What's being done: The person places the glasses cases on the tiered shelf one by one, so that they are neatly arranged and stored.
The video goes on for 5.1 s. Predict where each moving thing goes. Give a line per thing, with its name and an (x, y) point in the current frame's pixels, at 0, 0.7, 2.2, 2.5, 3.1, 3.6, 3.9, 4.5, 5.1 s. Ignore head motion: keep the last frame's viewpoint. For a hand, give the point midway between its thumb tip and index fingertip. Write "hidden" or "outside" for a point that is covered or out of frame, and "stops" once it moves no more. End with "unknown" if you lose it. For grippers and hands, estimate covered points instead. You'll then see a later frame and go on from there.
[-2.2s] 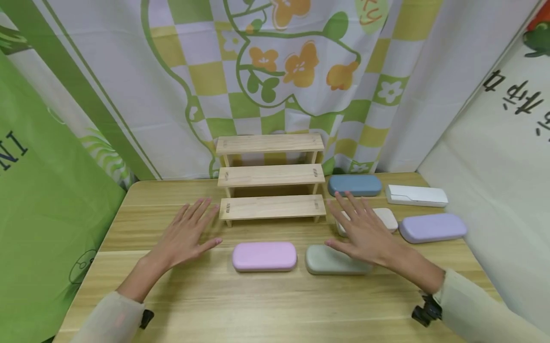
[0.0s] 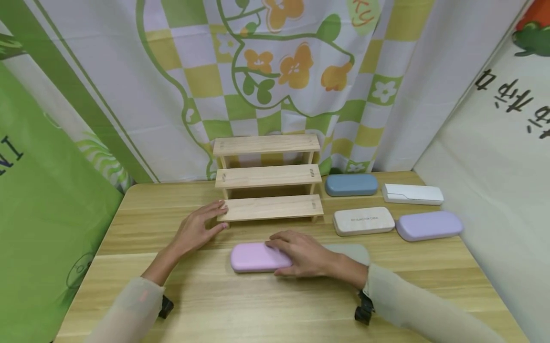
pink glasses case: (262, 256) (262, 257) (263, 233) (262, 222) (258, 198) (256, 176) (254, 164) (250, 151) (243, 143)
right hand: (274, 256) (273, 256) (277, 232) (277, 221) (274, 197) (272, 176) (270, 165) (264, 152) (257, 144)

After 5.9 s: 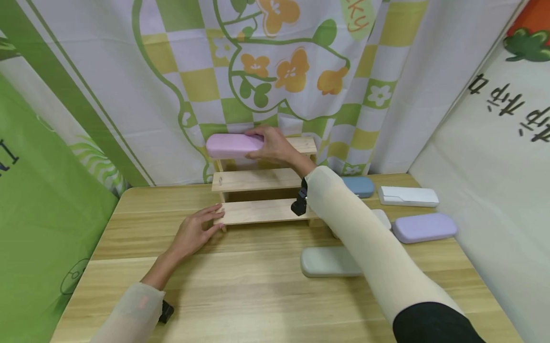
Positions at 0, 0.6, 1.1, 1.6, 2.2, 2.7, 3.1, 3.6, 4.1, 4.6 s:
right hand: (250, 146) (252, 143) (247, 143) (244, 143) (246, 142) (253, 144) (259, 151) (268, 172) (286, 192) (300, 211)

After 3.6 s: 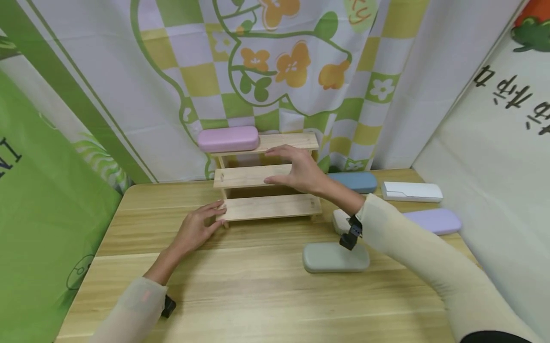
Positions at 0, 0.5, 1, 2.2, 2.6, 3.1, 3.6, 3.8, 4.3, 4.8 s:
right hand: (269, 168) (287, 188) (301, 207) (337, 245) (345, 253) (347, 256) (348, 255) (347, 256) (347, 254) (346, 249)

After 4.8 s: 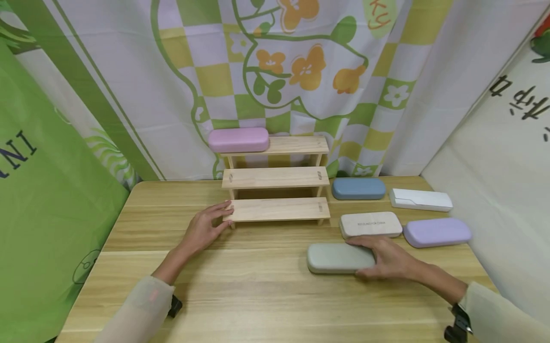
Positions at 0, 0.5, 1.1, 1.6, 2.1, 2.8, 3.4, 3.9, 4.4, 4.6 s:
gray-green glasses case: (341, 258) (341, 250) (340, 233) (335, 225) (331, 208) (327, 183) (319, 167) (316, 155) (311, 147) (309, 146)
right hand: (354, 255) (353, 249) (354, 232) (349, 224) (346, 208) (341, 183) (333, 166) (329, 156) (324, 148) (322, 148)

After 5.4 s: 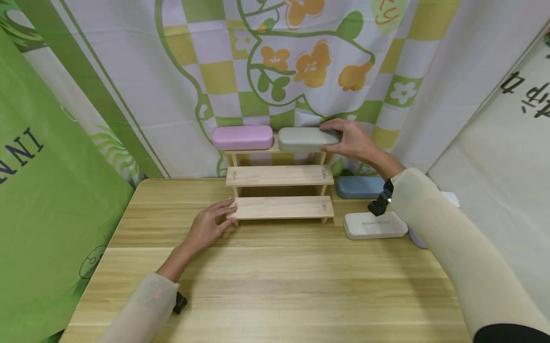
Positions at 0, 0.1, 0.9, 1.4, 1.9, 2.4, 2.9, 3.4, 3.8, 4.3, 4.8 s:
right hand: (324, 140) (323, 139) (321, 138) (322, 141) (330, 151) (345, 167) (356, 183) (368, 197) (374, 206) (380, 217) (381, 223)

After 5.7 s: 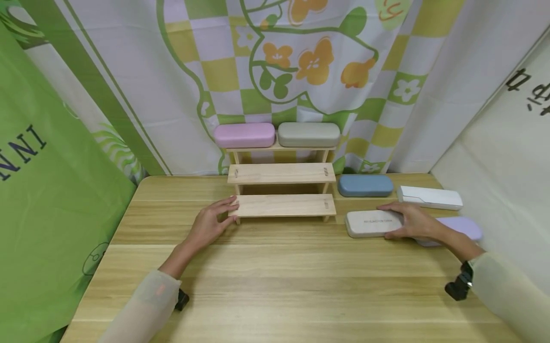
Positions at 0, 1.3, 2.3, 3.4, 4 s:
cream glasses case with printed text: (377, 223) (377, 220) (366, 209) (336, 199) (320, 194)
right hand: (382, 221) (384, 219) (373, 209) (346, 197) (330, 193)

